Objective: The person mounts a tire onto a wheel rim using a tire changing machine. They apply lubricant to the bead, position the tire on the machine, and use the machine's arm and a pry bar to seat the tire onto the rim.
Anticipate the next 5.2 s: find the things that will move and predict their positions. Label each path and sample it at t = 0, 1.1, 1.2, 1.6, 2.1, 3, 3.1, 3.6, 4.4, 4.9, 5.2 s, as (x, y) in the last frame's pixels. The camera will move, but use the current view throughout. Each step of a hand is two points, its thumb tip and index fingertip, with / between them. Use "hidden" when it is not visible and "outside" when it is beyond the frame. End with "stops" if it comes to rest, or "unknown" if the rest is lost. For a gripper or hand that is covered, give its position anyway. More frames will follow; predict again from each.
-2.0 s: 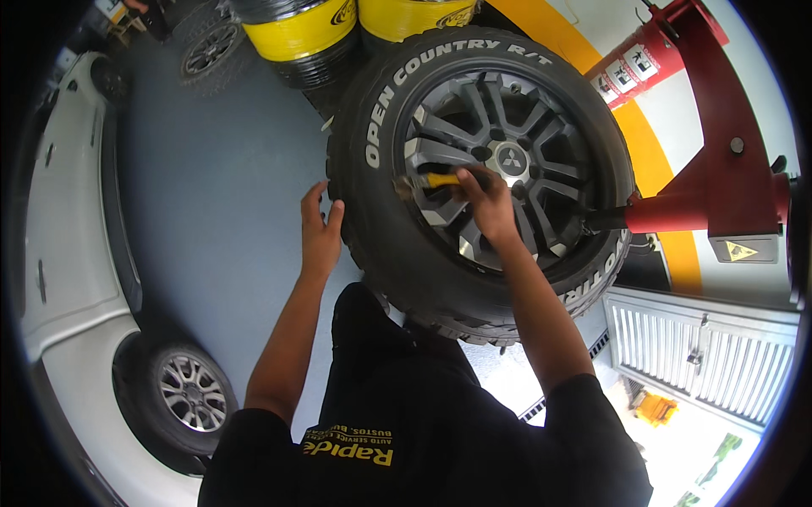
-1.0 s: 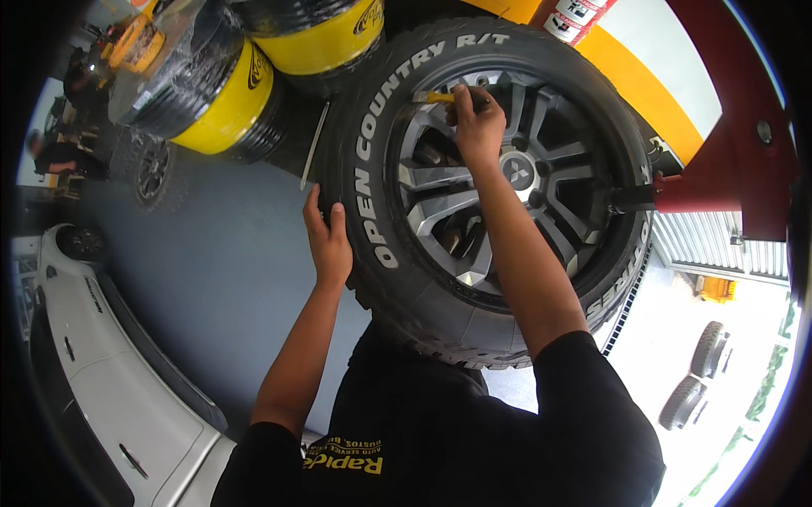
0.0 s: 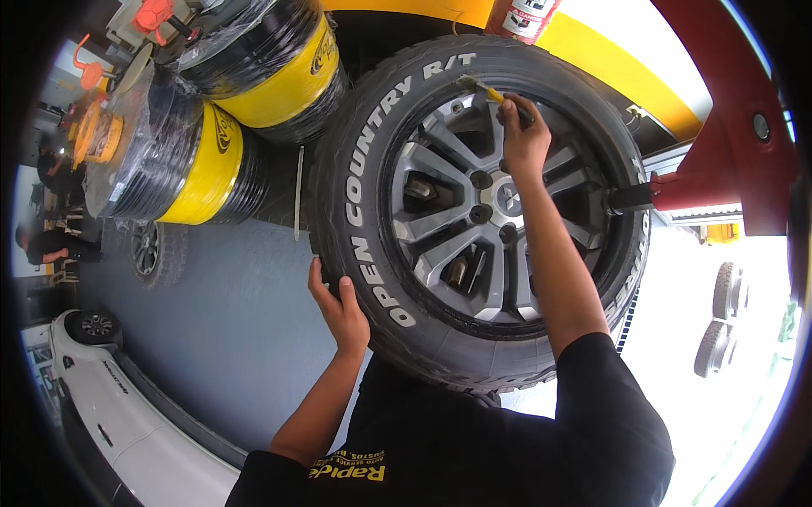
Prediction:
yellow-handled brush: (491, 94) (486, 99) (468, 106) (581, 121) (574, 113) (600, 150) (614, 165) (675, 258) (665, 211) (659, 192) (665, 220)
black Toyo tire on alloy wheel: (482, 209) (482, 209) (482, 209) (482, 209) (482, 209) (482, 209) (482, 209) (482, 209) (498, 217) (491, 210) (484, 213)
left hand: (342, 279)/(318, 261) (347, 282)/(316, 262) (347, 281)/(317, 261) (348, 279)/(316, 259) (355, 279)/(320, 257) (352, 275)/(318, 258) (352, 273)/(319, 254) (348, 269)/(316, 252) (318, 244)/(324, 246) (303, 242)/(313, 236) (296, 232)/(312, 227)
right hand: (505, 102)/(505, 100) (491, 108)/(494, 101) (477, 120)/(479, 112) (580, 132)/(585, 125) (582, 128)/(584, 119) (592, 151)/(594, 145) (600, 159)/(605, 156) (697, 239)/(692, 243) (645, 187)/(642, 181) (671, 164)/(668, 153) (636, 167)/(634, 163)

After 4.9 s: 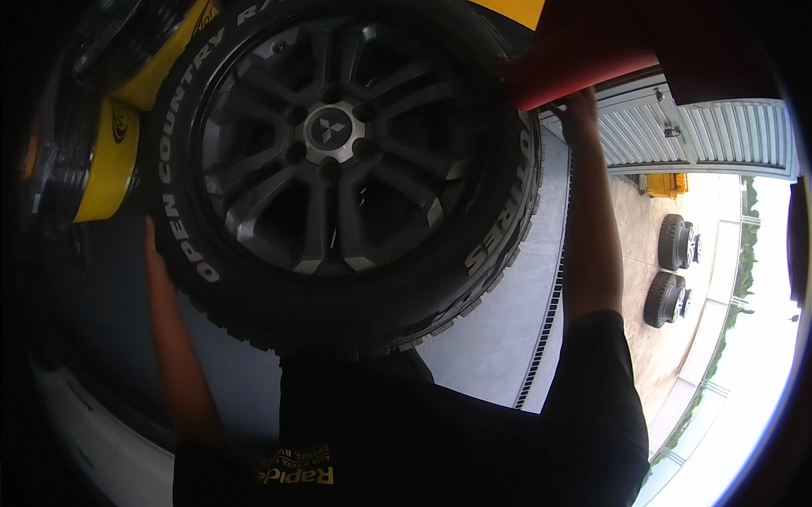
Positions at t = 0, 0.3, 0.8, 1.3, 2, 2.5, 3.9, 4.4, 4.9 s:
yellow-handled brush: (557, 112) (568, 144) (583, 202) (531, 201) (482, 159) (464, 189) (555, 320) (544, 233) (473, 132)
black Toyo tire on alloy wheel: (336, 152) (334, 158) (337, 166) (352, 170) (346, 169) (349, 172) (328, 151) stops
left hand: (145, 215)/(166, 208) (139, 206)/(162, 200) (157, 90)/(172, 100) (165, 75)/(170, 72) (168, 139)/(157, 112) (158, 143)/(167, 119) (174, 263)/(154, 257) (169, 265)/(153, 260) (212, 329)/(213, 313)
right hand: (568, 76)/(567, 67) (524, 86)/(524, 84) (548, 200)/(550, 200) (608, 217)/(581, 218) (483, 148)/(486, 134) (452, 167)/(459, 148) (576, 334)/(564, 323) (550, 254)/(549, 243) (481, 136)/(477, 133)

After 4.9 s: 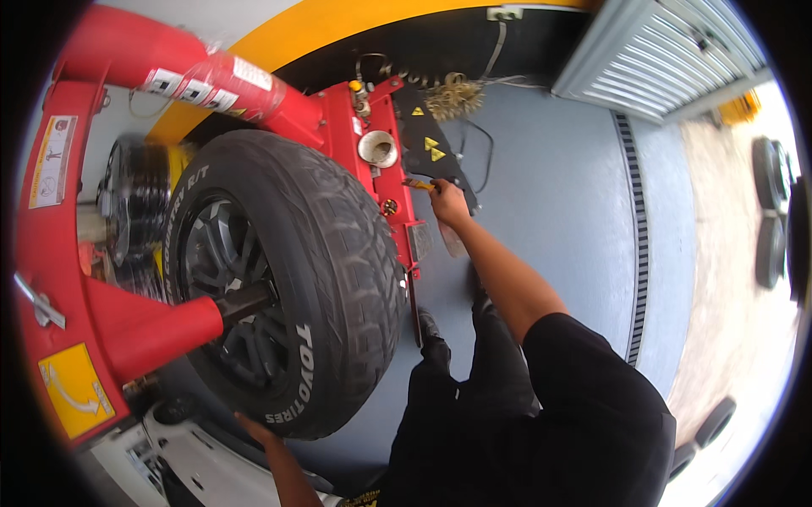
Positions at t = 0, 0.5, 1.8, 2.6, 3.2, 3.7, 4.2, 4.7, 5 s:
yellow-handled brush: (422, 185) (386, 141) hidden hidden hidden hidden hidden hidden hidden
black Toyo tire on alloy wheel: (279, 285) (279, 285) (272, 276) (285, 263) (276, 268) (279, 276) stops
left hand: (234, 413)/(243, 400) (252, 433)/(256, 428) (242, 390)/(240, 395) (234, 391)/(234, 398) (236, 391)/(235, 396) (240, 392)/(239, 395) (218, 374)/(216, 371) (195, 348)/(197, 347) (200, 348)/(199, 350)
right hand: (431, 187)/(432, 181) (385, 146)/(393, 139) (400, 240)/(399, 218) (319, 253)/(335, 204) (323, 265)/(337, 219) (328, 275)/(340, 231) (336, 343)/(356, 307) (350, 405)/(353, 369) (342, 406)/(351, 392)

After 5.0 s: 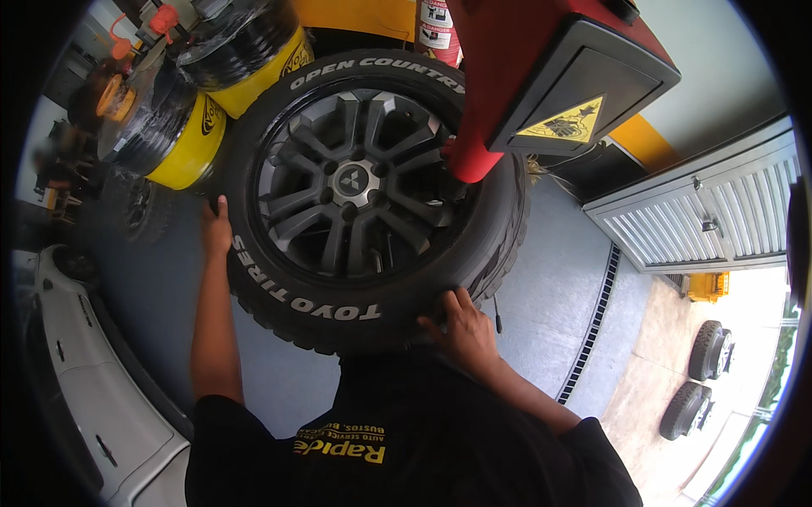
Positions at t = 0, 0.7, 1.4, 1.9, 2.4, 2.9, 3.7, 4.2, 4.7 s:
black Toyo tire on alloy wheel: (368, 196) (364, 195) (366, 197) (364, 200) (358, 202) (365, 193) (362, 201) (360, 208) (367, 216)
left hand: (222, 197)/(207, 201) (238, 221)/(215, 213) (234, 217)/(215, 208) (242, 231)/(219, 222) (264, 250)/(228, 240) (252, 230)/(218, 232) (210, 215)/(219, 222) (206, 250)/(207, 249) (247, 284)/(223, 296)
right hand: (426, 322)/(446, 310) (383, 365)/(375, 339) (325, 379)/(309, 361) (442, 300)/(433, 277) (517, 167)/(534, 154) (507, 113)/(516, 107) (434, 46)/(439, 54) (445, 51)/(456, 53) (505, 126)/(510, 111)

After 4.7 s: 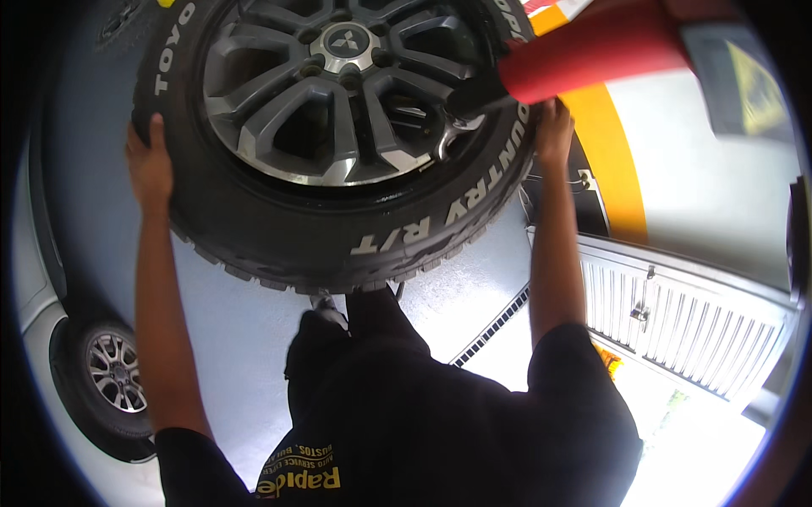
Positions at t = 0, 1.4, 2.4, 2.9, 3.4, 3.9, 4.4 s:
black Toyo tire on alloy wheel: (340, 89) (345, 75) (341, 100) (361, 118) (377, 119) (367, 106) (382, 127)
left hand: (155, 113)/(126, 123) (181, 191)/(149, 197) (204, 219)/(166, 238) (197, 232)/(174, 224) (198, 222)/(168, 247) (198, 211)/(164, 236) (197, 203)/(168, 222)
right hand: (542, 98)/(554, 89) (325, 280)/(311, 233) (498, 34)/(490, 28) (457, 42)/(444, 33) (453, 58)/(435, 48) (480, 30)/(462, 18) (482, 34)/(481, 27)

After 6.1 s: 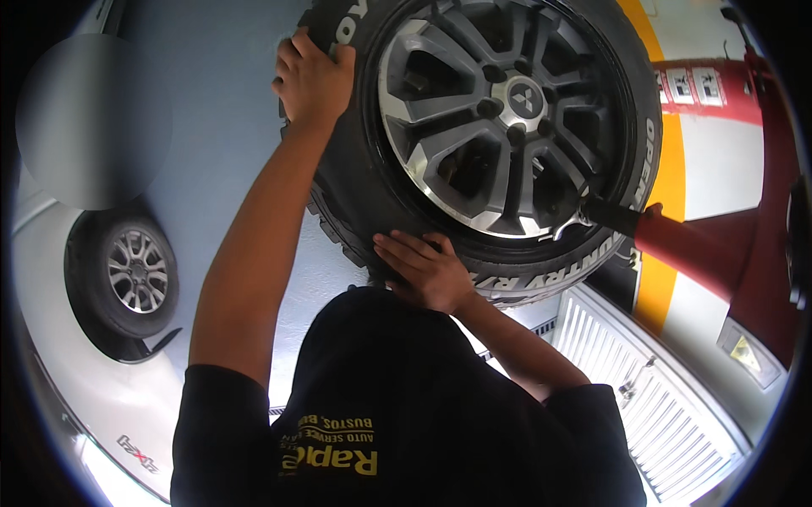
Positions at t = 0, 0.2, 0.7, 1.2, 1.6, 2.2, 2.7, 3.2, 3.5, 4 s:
black Toyo tire on alloy wheel: (488, 124) (495, 116) (480, 99) (495, 105) (505, 112) (510, 105) (508, 111) stops
left hand: (341, 44)/(299, 25) (360, 32)/(313, 3) (388, 5)/outside outside outside outside outside stops
right hand: (392, 282)/(378, 247) (339, 241)/(325, 199) (313, 198)/(305, 144) (278, 125)/(280, 81) (302, 115)/(312, 84) (532, 275)/(531, 308) (533, 278)/(536, 308) stops

